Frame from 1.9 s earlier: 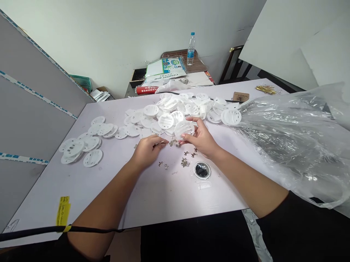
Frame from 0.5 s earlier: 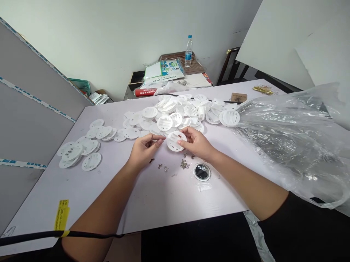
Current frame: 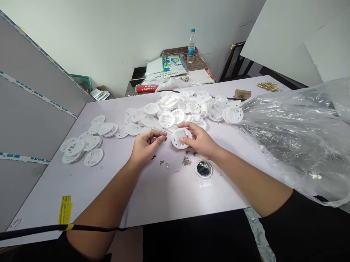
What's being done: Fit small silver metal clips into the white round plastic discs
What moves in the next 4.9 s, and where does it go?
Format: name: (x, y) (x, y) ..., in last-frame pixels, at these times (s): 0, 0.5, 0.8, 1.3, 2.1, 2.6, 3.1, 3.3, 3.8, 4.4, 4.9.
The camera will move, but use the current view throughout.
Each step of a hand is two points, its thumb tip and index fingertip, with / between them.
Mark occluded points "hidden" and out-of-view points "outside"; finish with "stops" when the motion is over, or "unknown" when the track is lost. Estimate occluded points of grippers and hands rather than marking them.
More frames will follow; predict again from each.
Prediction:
white round plastic disc: (181, 138) (181, 134) (179, 137) (176, 139) (174, 141) (174, 141) (174, 140) (173, 139) (175, 140) (178, 146) (180, 149)
thin dark screwdriver: (151, 136) (153, 137) (154, 138) (156, 140) (156, 140) (157, 139) (156, 141) (157, 141) (156, 139) (158, 144) (165, 142)
small silver metal clip: (166, 136) (165, 136) (167, 137) (169, 139) (168, 139) (169, 140) (168, 138) (168, 138) (168, 138) (170, 144) (175, 145)
left hand: (166, 136)/(165, 136) (166, 134)/(164, 138) (169, 137)/(167, 138) (169, 139)/(165, 141) (168, 140)/(164, 142) (168, 139)/(165, 141) (168, 138)/(164, 142) (168, 138)/(164, 142) (169, 137)/(164, 141) (172, 140)/(166, 148) (161, 146)/(167, 147)
right hand: (179, 140)/(177, 127) (180, 134)/(183, 128) (179, 137)/(179, 128) (178, 139)/(178, 133) (176, 142)/(176, 136) (176, 141)/(176, 135) (175, 143)/(174, 135) (174, 144)/(173, 135) (176, 143)/(175, 134) (169, 162)/(169, 132) (174, 160)/(173, 143)

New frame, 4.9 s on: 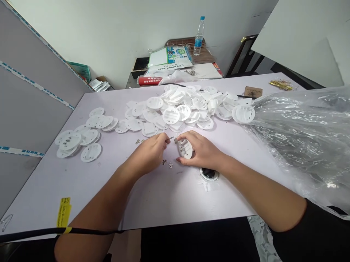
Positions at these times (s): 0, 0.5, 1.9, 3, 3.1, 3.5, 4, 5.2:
white round plastic disc: (185, 148) (185, 151) (186, 152) (186, 152) (186, 152) (186, 151) (186, 152) (188, 142)
thin dark screwdriver: (169, 140) (176, 150) (178, 151) (178, 151) (179, 151) (178, 151) (176, 151) (169, 147)
small silver metal clip: (180, 143) (182, 150) (182, 151) (182, 151) (182, 151) (182, 150) (182, 151) hidden
left hand: (165, 144)/(170, 145) (167, 151)/(175, 154) (166, 151)/(174, 154) (163, 151)/(172, 154) (162, 152)/(170, 156) (163, 153)/(168, 158) (166, 150)/(171, 154) (181, 151)/(181, 145)
right hand: (178, 160)/(178, 142) (180, 160)/(181, 148) (182, 158)/(181, 148) (183, 158)/(182, 148) (182, 158)/(182, 148) (181, 158)/(183, 148) (182, 158)/(182, 148) (185, 145)/(187, 137)

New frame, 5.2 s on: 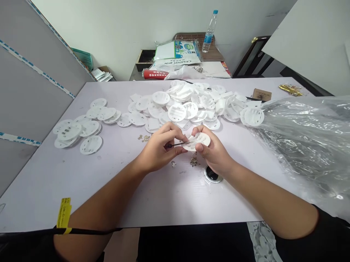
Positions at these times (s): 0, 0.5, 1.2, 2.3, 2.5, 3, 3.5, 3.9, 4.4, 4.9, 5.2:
white round plastic disc: (196, 142) (190, 139) (189, 139) (187, 140) (187, 140) (187, 139) (188, 139) (187, 138) (187, 139) (187, 139) (185, 141)
thin dark screwdriver: (175, 145) (176, 137) (169, 137) (142, 135) (144, 135) (153, 137) (140, 129) (144, 131) (150, 132) (150, 125) (172, 133)
small silver metal clip: hidden hidden hidden hidden hidden hidden hidden hidden hidden (155, 127) (178, 138)
left hand: (187, 150)/(187, 144) (183, 146)/(178, 143) (184, 145)/(175, 143) (145, 137)/(146, 140) (149, 139)/(149, 141) (154, 140)/(156, 141) (144, 132)/(145, 134) (148, 134)/(148, 136) (151, 135)/(154, 135) (157, 128)/(154, 130) (180, 135)/(174, 138)
right hand: (194, 144)/(194, 136) (193, 141)/(186, 149) (196, 135)/(184, 151) (189, 149)/(184, 134) (189, 149)/(184, 135) (190, 149)/(184, 135) (190, 147)/(185, 134) (190, 148)/(185, 134) (191, 148)/(185, 135) (190, 148)/(185, 135) (188, 151)/(183, 137)

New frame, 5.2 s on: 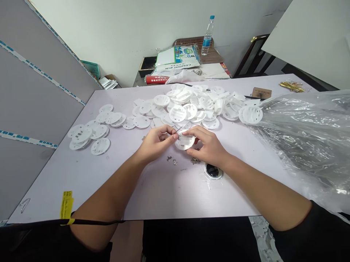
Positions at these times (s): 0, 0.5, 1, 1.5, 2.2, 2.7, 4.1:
white round plastic disc: (185, 140) (187, 139) (186, 140) (188, 139) (190, 142) (191, 143) (193, 144)
thin dark screwdriver: (172, 133) (173, 137) (174, 139) (174, 135) (174, 136) (175, 137) (185, 142)
small silver metal clip: (178, 137) (178, 139) (180, 140) (179, 140) (180, 144) (181, 146) (190, 144)
left hand: (179, 134)/(174, 137) (177, 138)/(175, 141) (180, 140)/(175, 143) (183, 138)/(175, 139) (182, 144)/(177, 141) (181, 147)/(175, 145) (179, 144)/(187, 146)
right hand: (188, 149)/(183, 136) (191, 147)/(185, 136) (191, 146)/(186, 141) (190, 146)/(189, 139) (188, 155)/(191, 141) (188, 159)/(192, 142) (198, 149)/(192, 143)

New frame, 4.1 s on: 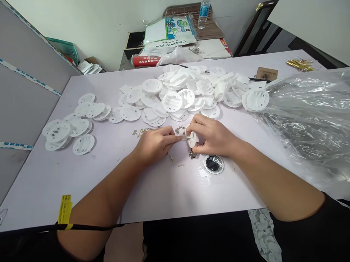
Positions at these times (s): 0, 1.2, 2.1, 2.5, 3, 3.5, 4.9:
white round plastic disc: (191, 138) (192, 136) (192, 137) (189, 129) (183, 133) (185, 140) hidden
thin dark screwdriver: (181, 135) (182, 134) (175, 133) (172, 132) (165, 126) (159, 130) (79, 108)
left hand: (175, 138)/(183, 139) (168, 140)/(176, 143) (167, 143)/(177, 143) (179, 136)/(179, 130) (177, 134)/(172, 133) (179, 141)/(169, 140) (92, 108)/(86, 116)
right hand: (196, 142)/(189, 136) (198, 144)/(195, 138) (196, 143)/(195, 138) (189, 129)/(192, 127) (186, 129)/(189, 139) (183, 136)/(203, 146) (186, 134)/(182, 132)

